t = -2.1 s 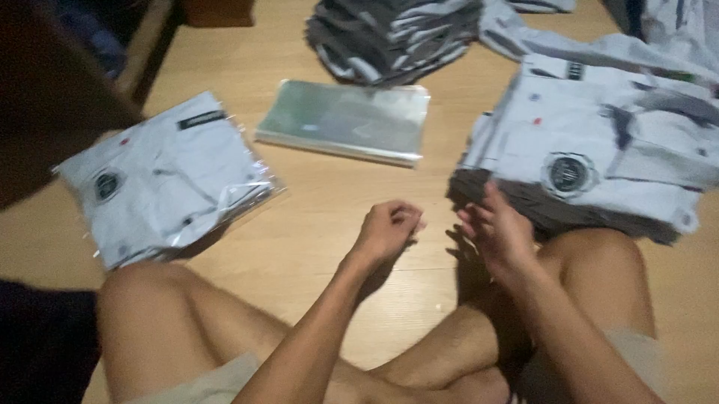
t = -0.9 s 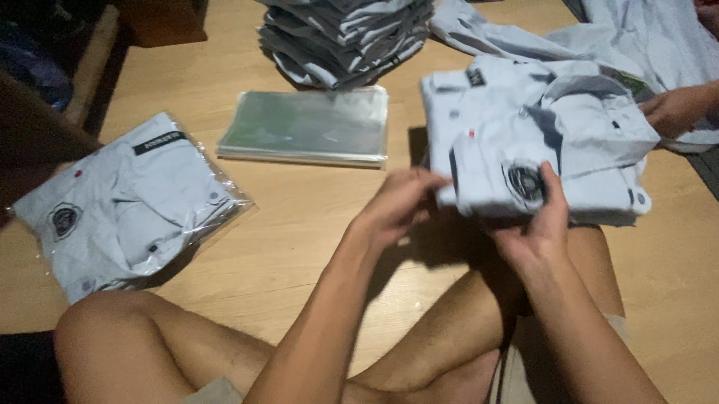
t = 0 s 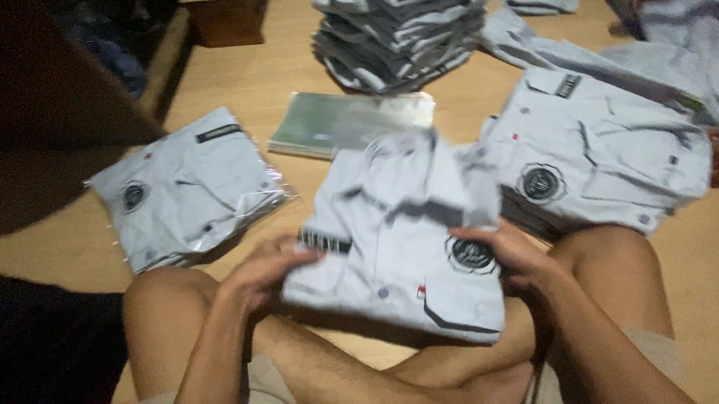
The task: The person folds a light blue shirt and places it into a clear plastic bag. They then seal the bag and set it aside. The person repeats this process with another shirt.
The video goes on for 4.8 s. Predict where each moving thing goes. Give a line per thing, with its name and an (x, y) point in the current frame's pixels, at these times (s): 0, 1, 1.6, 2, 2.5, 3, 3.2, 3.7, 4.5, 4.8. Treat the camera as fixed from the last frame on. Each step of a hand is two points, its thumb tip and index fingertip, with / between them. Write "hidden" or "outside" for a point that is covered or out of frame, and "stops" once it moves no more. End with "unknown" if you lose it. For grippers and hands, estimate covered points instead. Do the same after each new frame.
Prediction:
folded light blue shirt with SURYA name tag: (399, 245) (380, 252) (381, 249) (381, 250) (382, 251) (379, 251) (380, 250) (383, 252) (381, 250) (382, 246)
left hand: (328, 254)/(318, 243) (308, 193)/(309, 197) (307, 178)/(300, 187) (310, 190)/(301, 184) (311, 208)/(301, 206) (310, 207)/(300, 205) (307, 208)/(298, 205) (307, 211)/(299, 207) (310, 206)/(297, 200) (315, 198)/(305, 194)
right hand: (446, 231)/(452, 219) (438, 180)/(445, 177) (434, 173)/(450, 171) (435, 179)/(443, 174) (440, 192)/(449, 186) (431, 200)/(432, 193) (444, 191)/(450, 184) (441, 194)/(450, 191) (436, 187)/(455, 183) (448, 190)/(449, 181)

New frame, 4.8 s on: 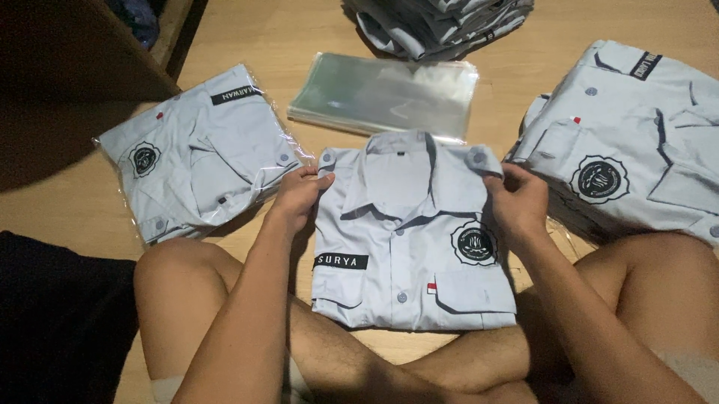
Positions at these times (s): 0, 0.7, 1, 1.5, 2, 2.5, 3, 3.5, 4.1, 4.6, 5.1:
folded light blue shirt with SURYA name tag: (409, 236) (410, 244) (409, 243) (406, 232) (403, 218) (405, 221) (406, 221) (406, 219) (404, 216) stops
left hand: (338, 176)/(326, 170) (356, 186)/(335, 183) (341, 247)/(320, 260) (345, 248)/(332, 231) (340, 263)/(330, 255) (334, 270)/(318, 259) (321, 236)/(310, 244) (318, 205)/(308, 207) (318, 194)/(312, 185) (319, 163)/(320, 173) (326, 168)/(314, 166)
right hand: (488, 178)/(489, 168) (485, 180)/(493, 187) (481, 238)/(499, 246) (469, 274)/(489, 224) (474, 268)/(498, 244) (475, 273)/(495, 262) (487, 239)/(497, 243) (496, 214)/(505, 217) (494, 191)/(508, 188) (497, 169)/(500, 172) (488, 164)/(503, 171)

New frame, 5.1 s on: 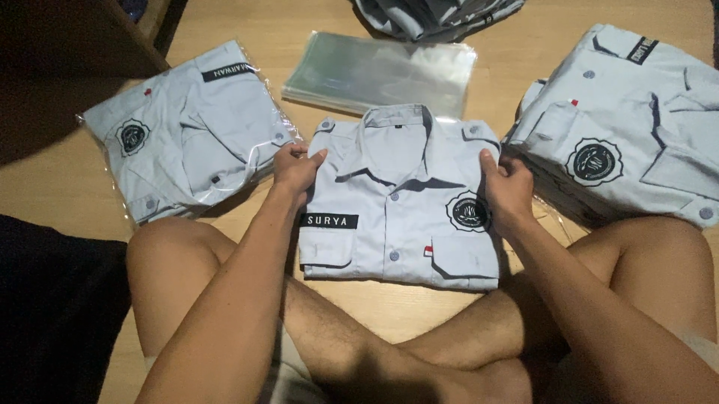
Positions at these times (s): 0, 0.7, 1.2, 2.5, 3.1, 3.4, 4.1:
folded light blue shirt with SURYA name tag: (401, 199) (399, 212) (399, 208) (402, 213) (405, 214) (402, 211) (401, 208)
left hand: (322, 152)/(309, 150) (325, 263)/(313, 245) (312, 272)/(297, 236) (317, 207)/(276, 193) (370, 195)/(348, 167) (390, 201)/(368, 167) (389, 201)/(366, 166)
right hand: (484, 149)/(498, 157) (475, 281)/(491, 254) (478, 283)/(489, 252) (481, 223)/(527, 193) (435, 208)/(465, 182) (415, 214)/(439, 180) (440, 124)/(434, 116)

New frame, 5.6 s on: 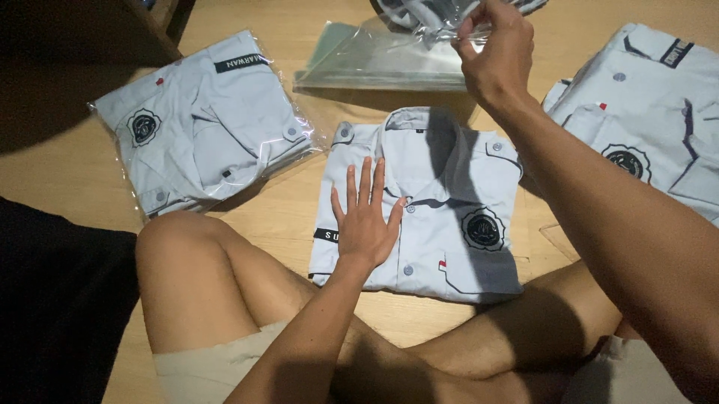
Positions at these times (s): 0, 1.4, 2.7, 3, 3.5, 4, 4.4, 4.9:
clear plastic bag: (399, 45) (408, 148) (389, 164) (389, 151) (405, 171) (421, 177) (425, 188) (411, 181)
left hand: (403, 200)/(380, 162) (383, 185)/(389, 181) (369, 231)/(366, 179) (358, 245)/(350, 178) (374, 288)/(405, 250) (361, 238)/(379, 206) (369, 251)/(389, 224) (343, 226)/(359, 191)
right hand: (462, 42)/(464, 34) (424, 122)/(429, 108) (438, 99)/(445, 103) (458, 91)/(458, 96) (445, 189)/(450, 181) (467, 242)/(464, 234) (441, 247)/(409, 255) (455, 215)/(448, 210)

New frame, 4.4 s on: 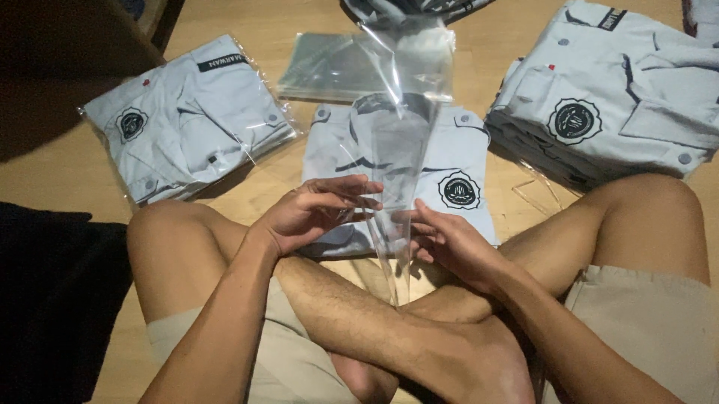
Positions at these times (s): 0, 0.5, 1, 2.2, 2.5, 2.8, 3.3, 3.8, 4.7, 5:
clear plastic bag: (398, 146) (383, 138) (360, 152) (321, 155) (319, 154) (312, 154) (308, 160) (325, 116) (358, 144) (379, 150)
left hand: (350, 207)/(367, 177) (325, 186)/(338, 154) (328, 177)/(343, 173) (391, 202)/(371, 162) (369, 195)/(368, 188) (358, 189)/(359, 179) (357, 178)/(358, 171) (317, 122)/(320, 108) (384, 181)/(402, 148) (452, 204)/(469, 160)
right hand: (417, 200)/(392, 219) (426, 164)/(421, 167) (464, 115)/(471, 117) (408, 211)/(397, 204) (420, 204)/(403, 200) (401, 198)/(392, 198) (368, 168)/(385, 168) (381, 166)/(386, 165) (325, 141)/(342, 125) (337, 185)/(334, 118)

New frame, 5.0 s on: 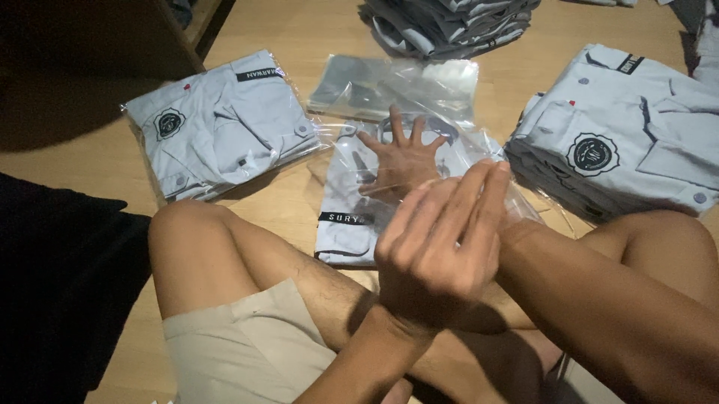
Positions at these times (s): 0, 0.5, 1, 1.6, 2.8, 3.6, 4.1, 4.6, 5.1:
clear plastic bag: (410, 157) (379, 148) (348, 141) (307, 141) (274, 136) (251, 118) stops
left hand: (488, 203)/(504, 166) (372, 150)/(375, 154) (367, 175)/(368, 161) (318, 174)/(306, 156) (326, 182)/(345, 138) (347, 176)/(332, 173) (337, 166)/(332, 168) (343, 160)/(331, 153) (342, 150)/(332, 138)
right hand: (357, 193)/(359, 130) (381, 174)/(369, 171) (492, 222)/(508, 209) (491, 199)/(503, 193) (491, 192)/(508, 180) (494, 168)/(505, 175) (494, 152)/(507, 156) (496, 157)/(517, 160) (497, 149)/(506, 149)

